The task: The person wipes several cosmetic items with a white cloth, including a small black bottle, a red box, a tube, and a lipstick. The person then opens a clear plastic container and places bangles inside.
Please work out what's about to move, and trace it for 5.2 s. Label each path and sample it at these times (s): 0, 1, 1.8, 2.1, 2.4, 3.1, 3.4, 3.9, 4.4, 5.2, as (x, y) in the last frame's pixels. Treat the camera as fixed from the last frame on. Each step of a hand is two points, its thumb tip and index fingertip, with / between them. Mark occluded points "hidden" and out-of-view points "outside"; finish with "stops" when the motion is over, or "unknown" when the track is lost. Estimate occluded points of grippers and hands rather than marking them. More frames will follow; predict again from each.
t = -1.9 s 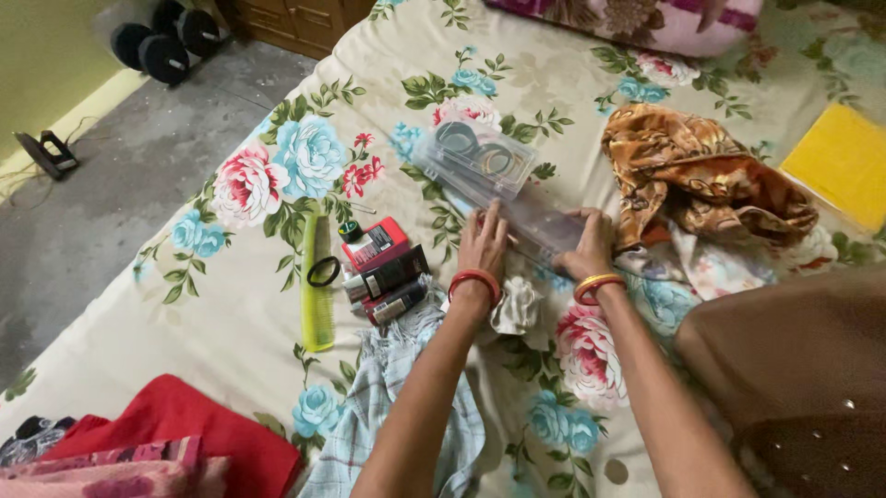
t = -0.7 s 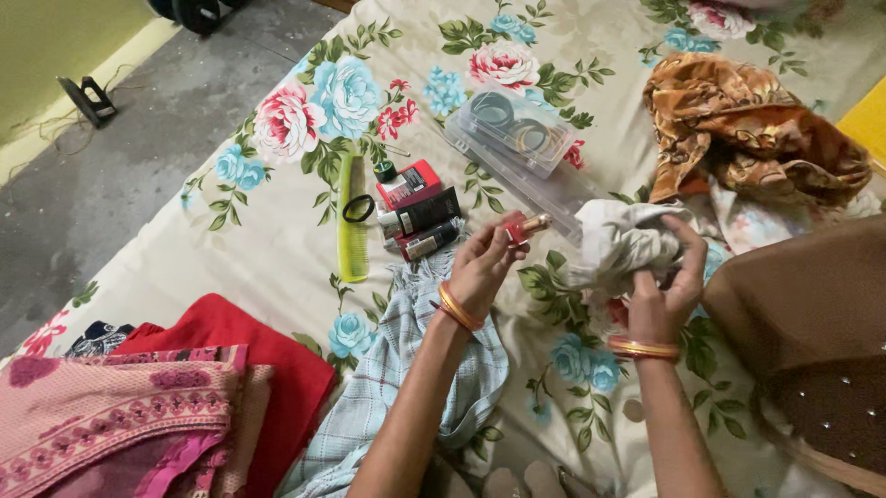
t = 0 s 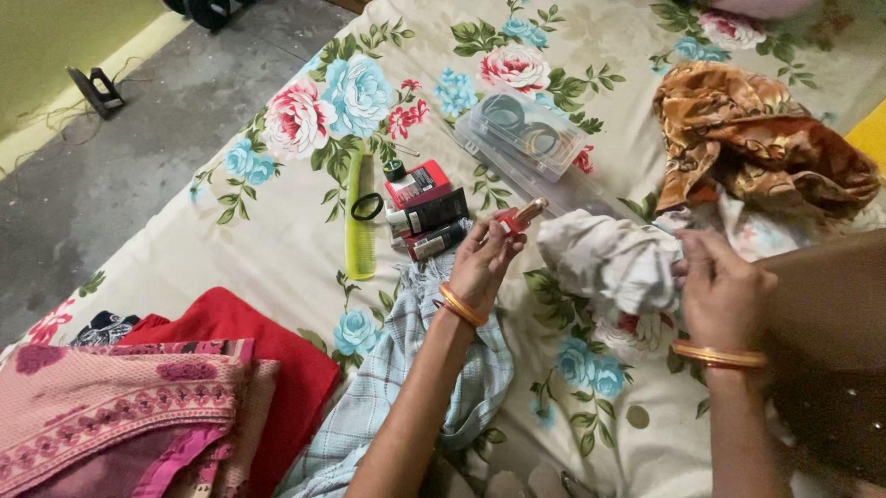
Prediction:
red nail polish bottle with gold cap: (518, 217) (550, 251) (555, 249) (554, 244) (542, 241) (515, 233) (504, 235) (526, 258) hidden hidden
white wiping cloth: (613, 260) (565, 250) (576, 288) (564, 295) (541, 294) (553, 323) (548, 323) (569, 251) (561, 247) (571, 267)
left hand: (495, 225)/(513, 214) (537, 238)/(549, 237) (546, 250)/(559, 229) (538, 236)/(549, 242) (547, 237)/(543, 264) (494, 221)/(517, 220) (483, 218)/(512, 230) (526, 248)/(527, 266) (548, 263)/(537, 279) (564, 279)/(540, 287)
right hand: (683, 237)/(677, 225) (556, 241)/(561, 208) (575, 246)/(569, 270) (577, 259)/(590, 267) (554, 266)/(579, 271) (574, 270)/(581, 265) (549, 316)/(576, 259) (585, 280)/(585, 240) (571, 239)/(582, 229) (567, 257)/(566, 250)

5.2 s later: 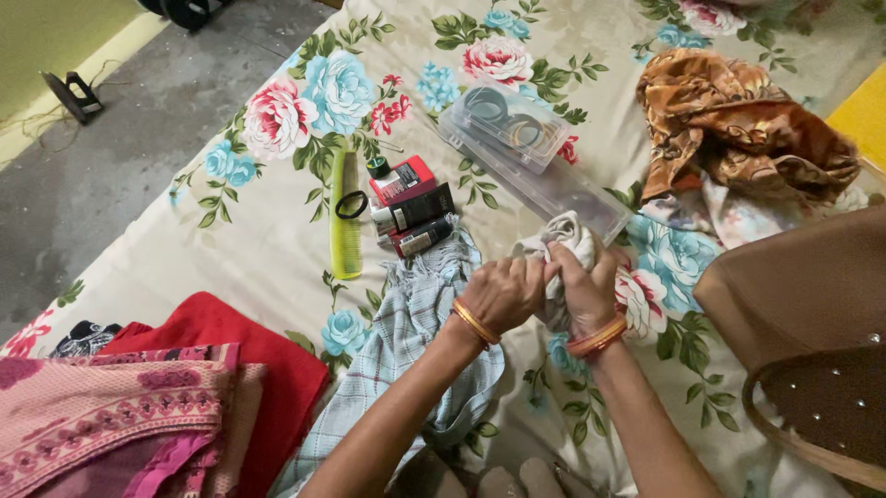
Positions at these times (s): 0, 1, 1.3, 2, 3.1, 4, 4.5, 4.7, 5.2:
red nail polish bottle with gold cap: hidden hidden (556, 266) (546, 255) (516, 264) hidden hidden hidden hidden
white wiping cloth: (561, 256) (562, 250) (585, 261) (561, 286) (566, 263) (527, 272) (521, 260) (527, 276) (534, 276)
left hand: (551, 267)/(528, 276) (533, 264)/(535, 252) (545, 269)/(547, 256) (532, 260)/(534, 240) (505, 273)/(507, 247) (503, 286)/(505, 249) (499, 283)/(497, 246) (506, 295)/(505, 250) (506, 297)/(508, 255)
right hand: (554, 245)/(553, 238) (557, 238)/(567, 237) (601, 238)/(582, 241) (577, 238)/(561, 248) (572, 263)/(575, 241) (514, 277)/(527, 257) (509, 259)/(530, 245) (516, 287)/(522, 260) (517, 287)/(524, 257)

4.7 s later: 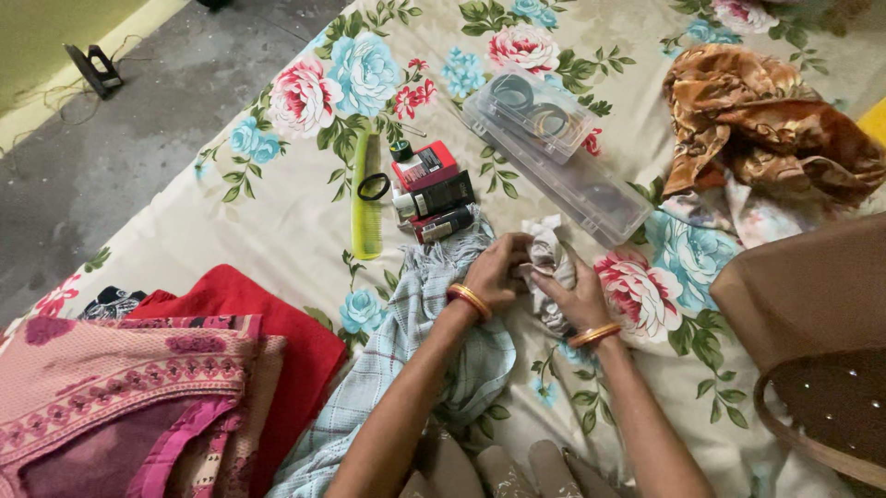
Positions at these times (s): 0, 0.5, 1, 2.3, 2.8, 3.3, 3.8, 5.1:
red nail polish bottle with gold cap: hidden hidden (528, 270) (435, 186) (400, 167) (385, 173) stops
white wiping cloth: (548, 266) (554, 266) (555, 255) (548, 252) (544, 252) (592, 304) (650, 278) (650, 278)
small clear plastic box: (532, 112) (532, 112) (532, 112) (532, 112) (532, 112) (537, 111) (533, 114) (522, 268)
bunch of dark green bangles: (512, 93) (512, 93) (512, 93) (512, 93) (512, 93) (512, 93) (514, 97) (499, 254)
bunch of yellow and dark bangles: (548, 120) (548, 120) (548, 120) (548, 120) (548, 120) (548, 120) (556, 118) (542, 269)
left hand: (524, 284)/(527, 239) (524, 286)/(529, 244) (535, 287)/(520, 238) (454, 193)/(446, 172) (390, 188)/(391, 160) (482, 149)/(494, 109) (477, 132)/(483, 91) (477, 291)/(477, 259)
right hand: (536, 276)/(543, 250) (537, 276)/(545, 247) (554, 251)/(555, 257) (561, 239)/(555, 244) (556, 240)/(556, 241) (590, 310)/(605, 265) (550, 157)/(564, 99) (556, 312)/(558, 271)

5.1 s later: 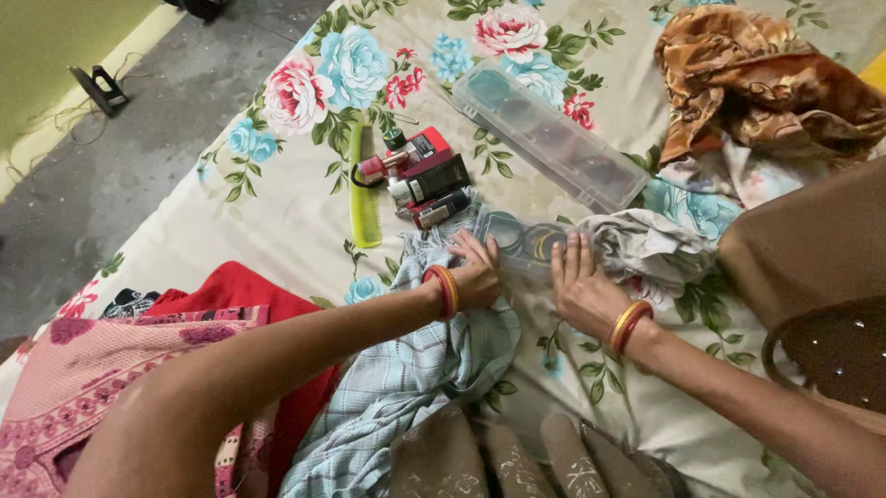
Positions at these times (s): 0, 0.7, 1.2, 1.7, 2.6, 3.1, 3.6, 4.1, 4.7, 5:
long clear plastic box: (548, 137) (548, 137) (548, 137) (548, 137) (548, 137) (548, 137) (548, 137) (569, 86) (570, 95) (571, 104)
small clear plastic box: (526, 245) (544, 234) (548, 230) (551, 221) stops
bunch of dark green bangles: (501, 231) (509, 239) (506, 230) (505, 224) (537, 214) (610, 76) (606, 87) (617, 123) stops
bunch of yellow and dark bangles: (545, 243) (556, 250) (556, 250) (544, 246) (581, 199) (638, 50) (621, 77) (623, 87) stops
left hand: (483, 271)/(480, 239) (522, 190)/(516, 180) (510, 242)/(511, 240) (514, 237)/(494, 229) (524, 195)/(544, 202) (623, 57)/(639, 63) (613, 38)/(626, 47) (495, 87)/(499, 55) (480, 95)/(479, 89) (478, 90)/(476, 90)
right hand: (563, 286)/(562, 244) (603, 169)/(600, 158) (586, 201)/(599, 182) (545, 270)/(557, 258) (542, 227)/(562, 201) (611, 89)/(648, 39) (615, 75)/(625, 59) (603, 132)/(646, 83) (605, 167)/(613, 135) (619, 157)/(623, 142)

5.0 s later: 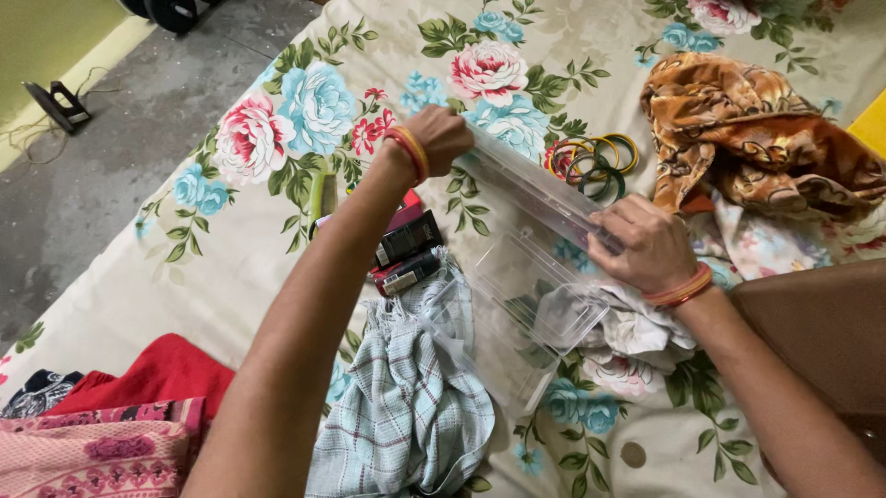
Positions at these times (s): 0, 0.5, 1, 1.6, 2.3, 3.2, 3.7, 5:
white wiping cloth: (619, 325) (619, 325) (619, 325) (619, 325) (619, 325) (641, 341) (463, 318) (580, 351)
stack of gold bangles: hidden hidden (493, 167) (507, 169) (505, 169) (409, 257) (423, 268) (433, 284)
left hand: (447, 146)/(444, 147) (453, 152)/(437, 114) (453, 187)/(415, 134) (505, 198)/(498, 184) (510, 188)/(493, 196) (425, 286)/(414, 280) (428, 301)/(424, 288) (426, 305)/(433, 293)
right hand: (594, 239)/(599, 222) (580, 247)/(591, 226) (649, 176)/(660, 173) (639, 186)/(693, 151) (630, 244)/(648, 222) (677, 372)/(671, 345) (479, 345)/(456, 326) (613, 354)/(593, 346)

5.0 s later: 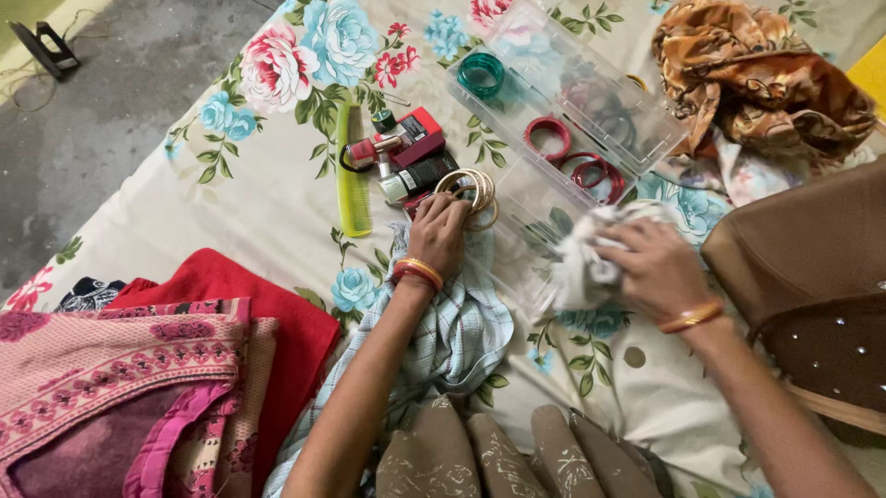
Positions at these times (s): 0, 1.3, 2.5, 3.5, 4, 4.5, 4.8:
white wiping cloth: (598, 256) (678, 254) stops
stack of gold bangles: (467, 198) (555, 226) (474, 233) (480, 225) stops
stack of red bangles: (548, 137) (548, 137) (548, 137) (548, 137) (548, 137) (550, 121) (578, 117)
left hand: (460, 218)/(467, 205) (490, 264)/(469, 187) (483, 266)/(468, 202) (425, 187)/(427, 178) (419, 202)/(419, 160) (432, 202)/(435, 165) (442, 210)/(444, 177)
right hand: (626, 261)/(609, 255) (547, 229)/(543, 221) (490, 263)/(483, 251) (554, 192)/(551, 180) (567, 155)/(564, 129) (561, 143)/(566, 132) (590, 144)/(598, 131)

